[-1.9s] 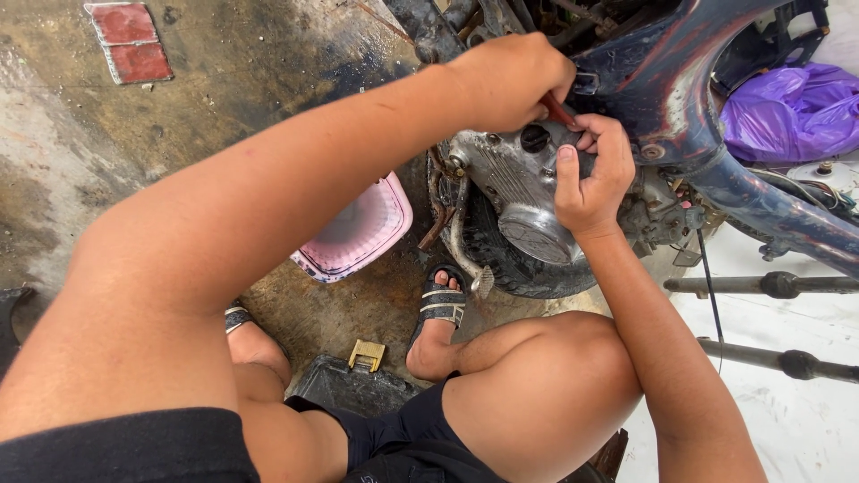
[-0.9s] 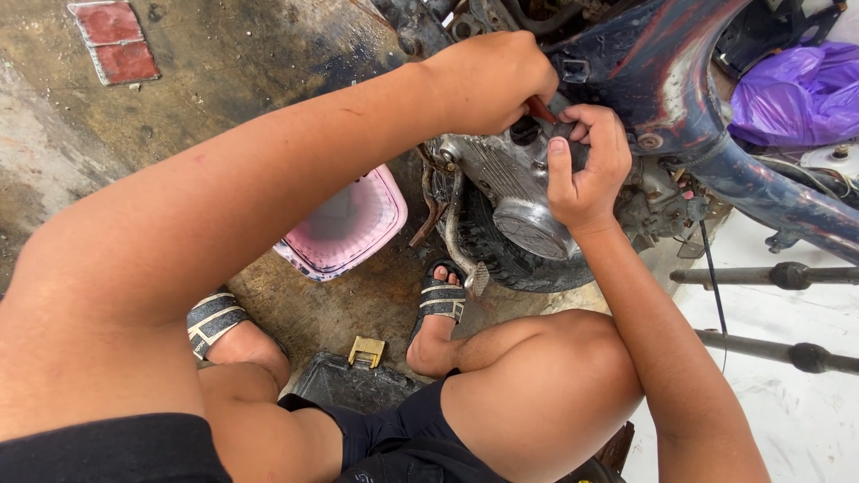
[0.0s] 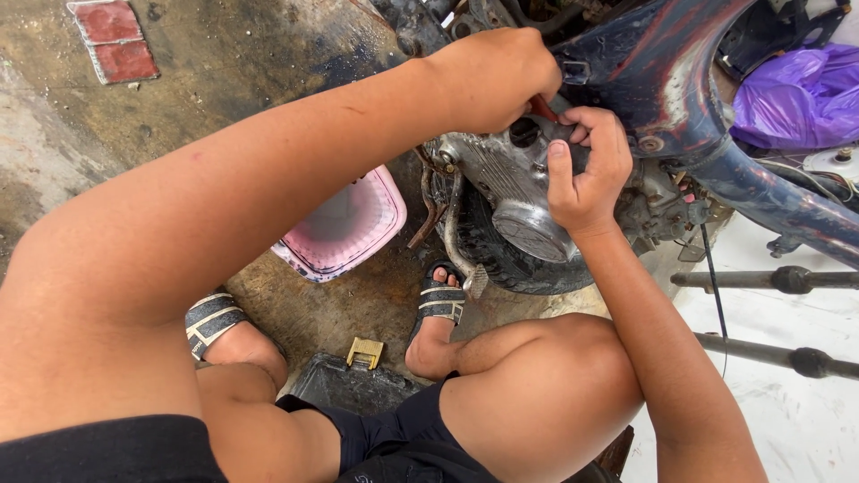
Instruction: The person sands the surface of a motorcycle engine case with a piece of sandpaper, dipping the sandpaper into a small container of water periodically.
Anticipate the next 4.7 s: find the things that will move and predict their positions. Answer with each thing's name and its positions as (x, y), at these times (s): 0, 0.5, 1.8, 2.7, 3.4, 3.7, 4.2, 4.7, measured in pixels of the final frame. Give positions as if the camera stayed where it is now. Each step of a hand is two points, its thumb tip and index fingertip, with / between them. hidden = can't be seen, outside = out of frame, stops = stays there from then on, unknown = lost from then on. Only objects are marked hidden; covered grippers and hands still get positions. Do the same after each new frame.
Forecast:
folded reddish-brown sandpaper: (542, 107) (543, 107) (541, 110) (522, 106) (535, 104) (543, 105) (540, 107) (490, 54)
left hand: (515, 95)/(528, 112) (521, 99)/(529, 115) (533, 111)/(539, 124) (498, 107)/(498, 104) (513, 108)/(507, 117) (517, 103)/(515, 109) (502, 103)/(507, 116) (459, 55)/(453, 59)

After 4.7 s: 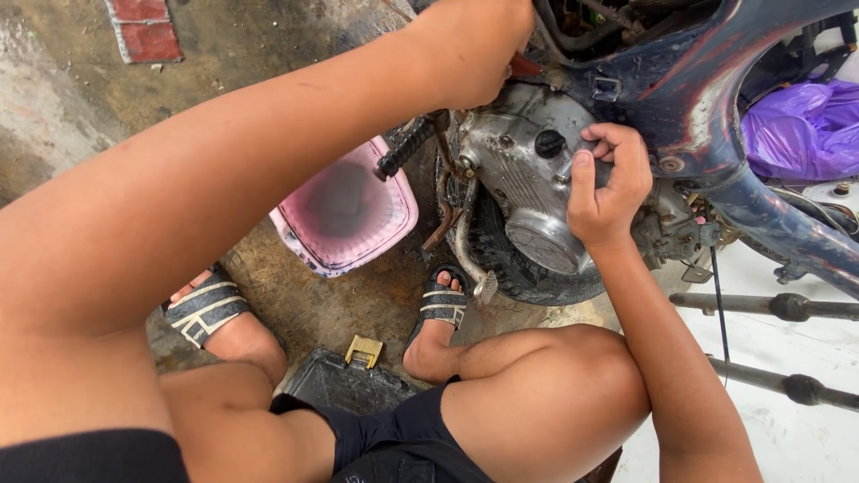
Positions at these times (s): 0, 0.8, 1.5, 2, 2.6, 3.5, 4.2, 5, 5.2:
folded reddish-brown sandpaper: (525, 64) (623, 72) (529, 105) (535, 125) (580, 103) (555, 119) (525, 112) (608, 133) (576, 122)
left hand: (494, 62)/(487, 66) (588, 46)/(610, 9) (521, 111)/(526, 96) (517, 124)/(540, 16) (516, 118)/(543, 25) (518, 132)/(552, 35) (508, 142)/(530, 77) stops
right hand: (586, 149)/(587, 133) (630, 112)/(658, 87) (560, 127)/(542, 108) (577, 142)/(556, 124) (623, 115)/(612, 103) (591, 140)/(578, 127) (564, 131)/(547, 123) (651, 147)/(639, 138) (613, 141)/(604, 132)

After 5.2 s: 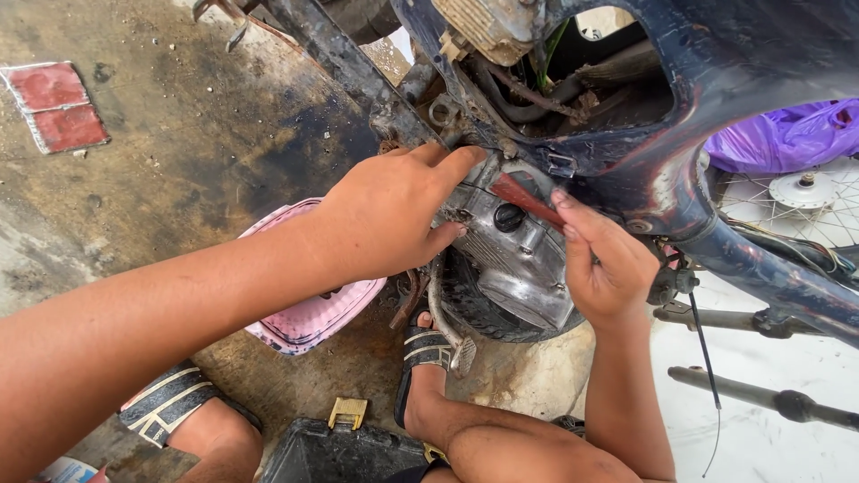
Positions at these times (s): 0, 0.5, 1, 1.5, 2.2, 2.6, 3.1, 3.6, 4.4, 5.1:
folded reddish-brown sandpaper: (528, 201) (488, 186) (491, 197) (515, 179) (527, 192) (532, 194) (534, 194) hidden hidden (538, 170)
left hand: (455, 229)/(471, 158) (461, 228)/(479, 132) (459, 233)/(489, 173) (513, 198)/(504, 178) (497, 193)/(505, 191) (518, 195)/(525, 189) (507, 193)/(509, 200) (513, 193)/(527, 208) (488, 197)/(508, 192) (514, 203)/(495, 223)
right hand: (569, 221)/(558, 211) (529, 213)/(515, 195) (528, 197)/(508, 189) (521, 205)/(531, 182) (563, 195)/(565, 180) (547, 198)/(570, 182) (569, 199)/(572, 185) (595, 205)/(577, 186) (615, 218)/(576, 184) (607, 237)/(586, 216)

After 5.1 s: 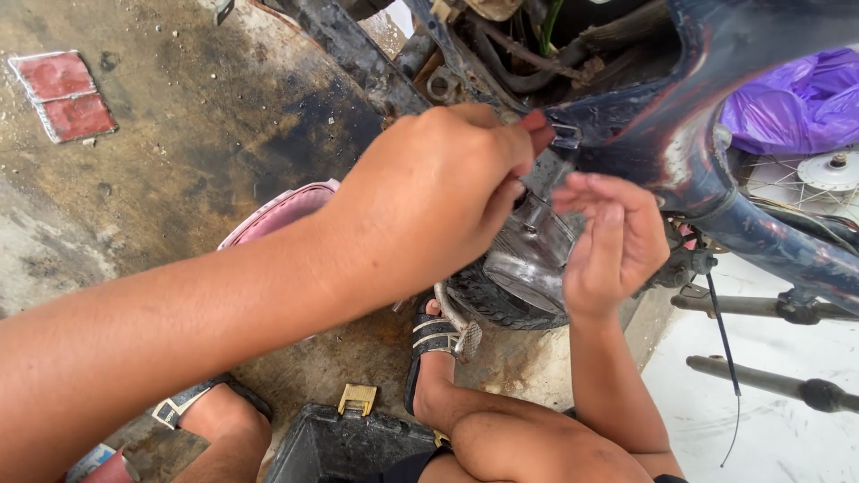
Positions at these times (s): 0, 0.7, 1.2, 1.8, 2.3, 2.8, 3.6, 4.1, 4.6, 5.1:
folded reddish-brown sandpaper: (534, 127) (561, 197) (557, 185) (558, 193) (558, 195) (555, 179) (559, 188) stops
left hand: (509, 165)/(489, 188) (493, 194)/(473, 178) (485, 177)/(474, 177) (484, 155)/(499, 140) (480, 153)/(503, 136) (473, 145)/(497, 119) (479, 155)/(499, 114) stops
right hand: (613, 204)/(591, 184) (544, 193)/(557, 184) (537, 183)/(563, 217) (539, 187)/(549, 221) (539, 190)/(552, 220) (539, 173)/(556, 202) (540, 183)/(559, 195) stops

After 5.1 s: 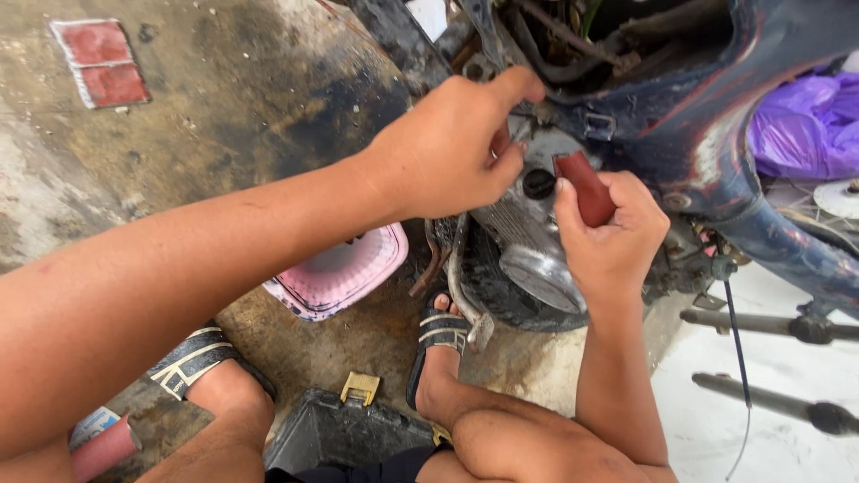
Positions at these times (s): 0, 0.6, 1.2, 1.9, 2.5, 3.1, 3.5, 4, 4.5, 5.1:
folded reddish-brown sandpaper: (584, 188) (598, 189) (596, 178) (784, 371) (694, 360) (713, 346) (735, 348) (751, 345) (730, 346) (745, 345)
left hand: (510, 144)/(540, 98) (512, 143)/(537, 97) (504, 142)/(526, 107) (533, 195)/(524, 164) (558, 284)/(554, 225) (709, 378)/(708, 324) (714, 338)/(674, 334) (716, 341)/(705, 319) (740, 347)/(762, 331) (739, 355)/(705, 327)
right hand: (567, 180)/(584, 196) (579, 180)/(585, 192) (577, 173)/(584, 202) (770, 379)/(766, 349) (690, 358)/(687, 339) (689, 341)/(722, 316) (726, 353)/(755, 347) (791, 348)/(787, 320) (779, 332)/(761, 316) (721, 377)/(707, 344)

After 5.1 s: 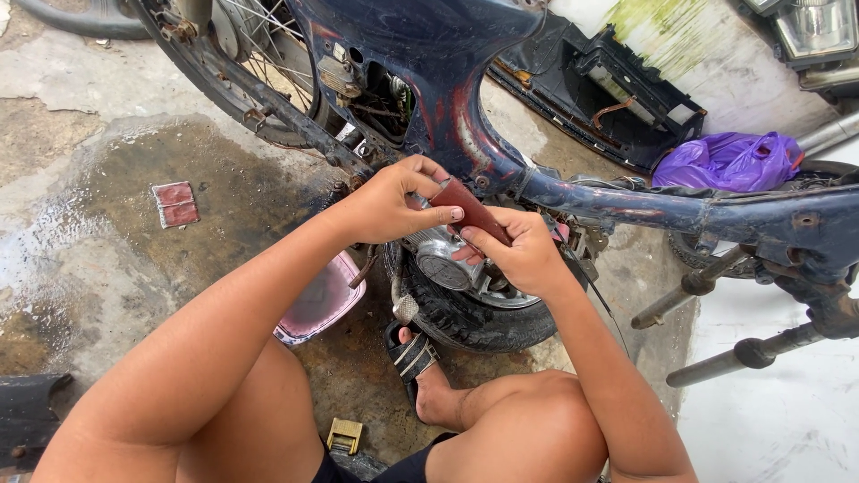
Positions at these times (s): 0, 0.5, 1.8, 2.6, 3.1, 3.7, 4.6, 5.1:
folded reddish-brown sandpaper: (468, 212) (462, 199) (440, 193) (463, 180) (462, 179) (463, 181) (463, 188) (465, 193)
left hand: (459, 213)/(452, 213) (454, 194)/(436, 202) (432, 171)/(432, 193) (450, 186)/(441, 194) (452, 183)/(440, 195) (453, 192)/(432, 205) (457, 191)/(446, 188) (450, 192)/(428, 211)
right hand: (463, 233)/(457, 221) (447, 236)/(475, 186) (467, 206)/(451, 204) (495, 197)/(497, 189) (498, 199)/(499, 184) (501, 191)/(506, 175) (486, 187)/(487, 178) (490, 189)/(505, 176)

